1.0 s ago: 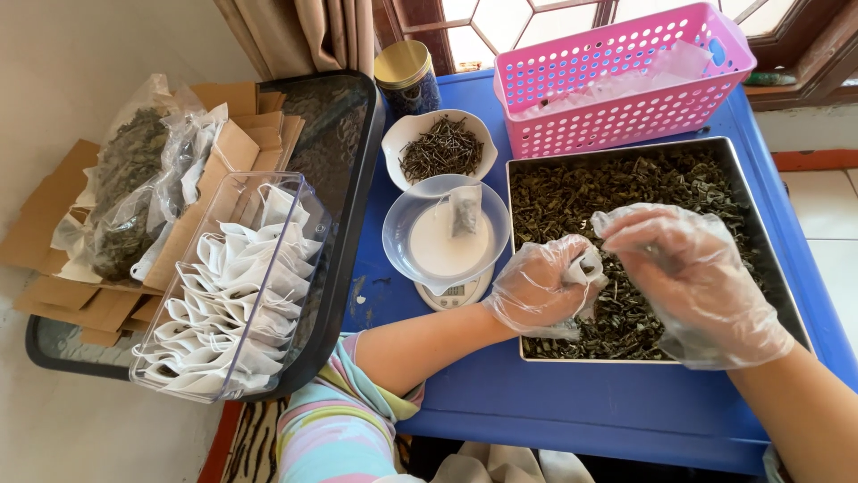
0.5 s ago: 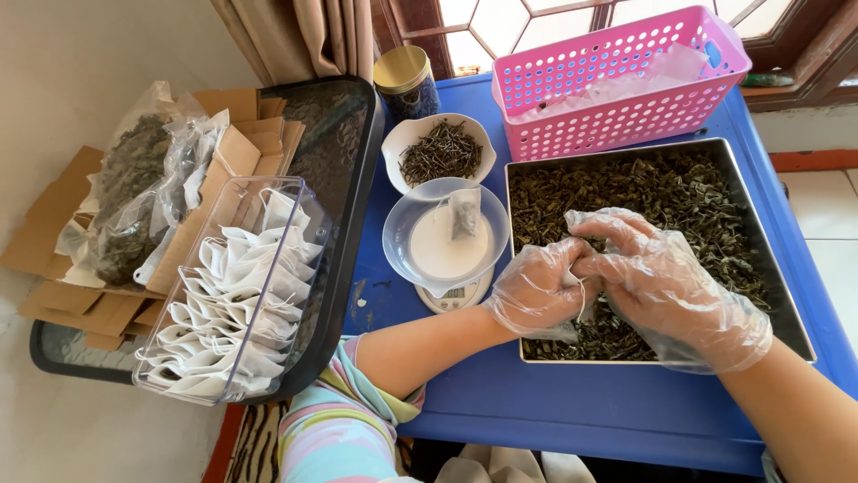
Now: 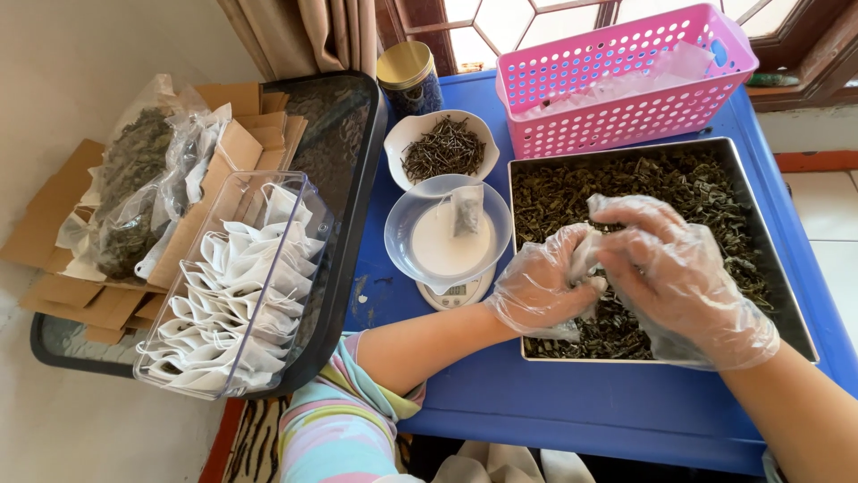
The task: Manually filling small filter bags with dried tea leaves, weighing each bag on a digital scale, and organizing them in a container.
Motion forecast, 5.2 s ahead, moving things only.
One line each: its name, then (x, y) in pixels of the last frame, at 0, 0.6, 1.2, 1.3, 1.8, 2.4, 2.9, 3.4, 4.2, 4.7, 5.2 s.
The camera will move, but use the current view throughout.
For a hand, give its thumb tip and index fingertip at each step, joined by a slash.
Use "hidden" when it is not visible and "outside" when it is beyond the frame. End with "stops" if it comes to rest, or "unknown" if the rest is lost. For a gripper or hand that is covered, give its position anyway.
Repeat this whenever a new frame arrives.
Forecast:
left hand: (602, 281)/(602, 245) (580, 273)/(587, 264) (582, 273)/(591, 261) (580, 277)/(596, 261) (585, 277)/(590, 268) (598, 278)/(591, 274) (593, 278)/(589, 269) (601, 276)/(580, 274) (590, 274)/(590, 264) (587, 279)/(589, 260) (585, 277)/(595, 271)
right hand: (606, 251)/(603, 248) (597, 261)/(597, 248) (600, 259)/(583, 255) (609, 255)/(589, 255) (601, 263)/(587, 260) (607, 268)/(584, 235) (603, 270)/(605, 267) (619, 241)/(606, 234) (622, 239)/(612, 237) (586, 277)/(576, 262) (598, 261)/(597, 252)

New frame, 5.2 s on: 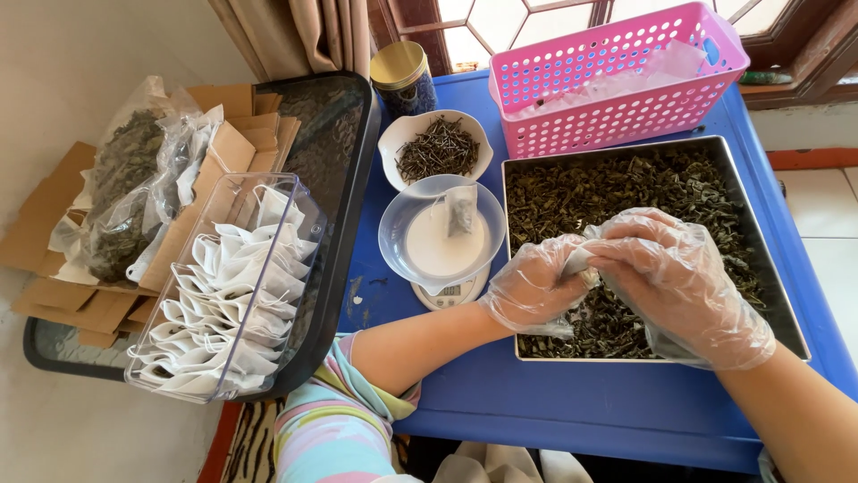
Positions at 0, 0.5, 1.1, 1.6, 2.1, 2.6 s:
left hand: (583, 275)/(593, 270) (582, 275)/(586, 267) (586, 276)/(582, 272) (588, 276)/(573, 289) (591, 278)/(578, 290) (589, 276)/(579, 271)

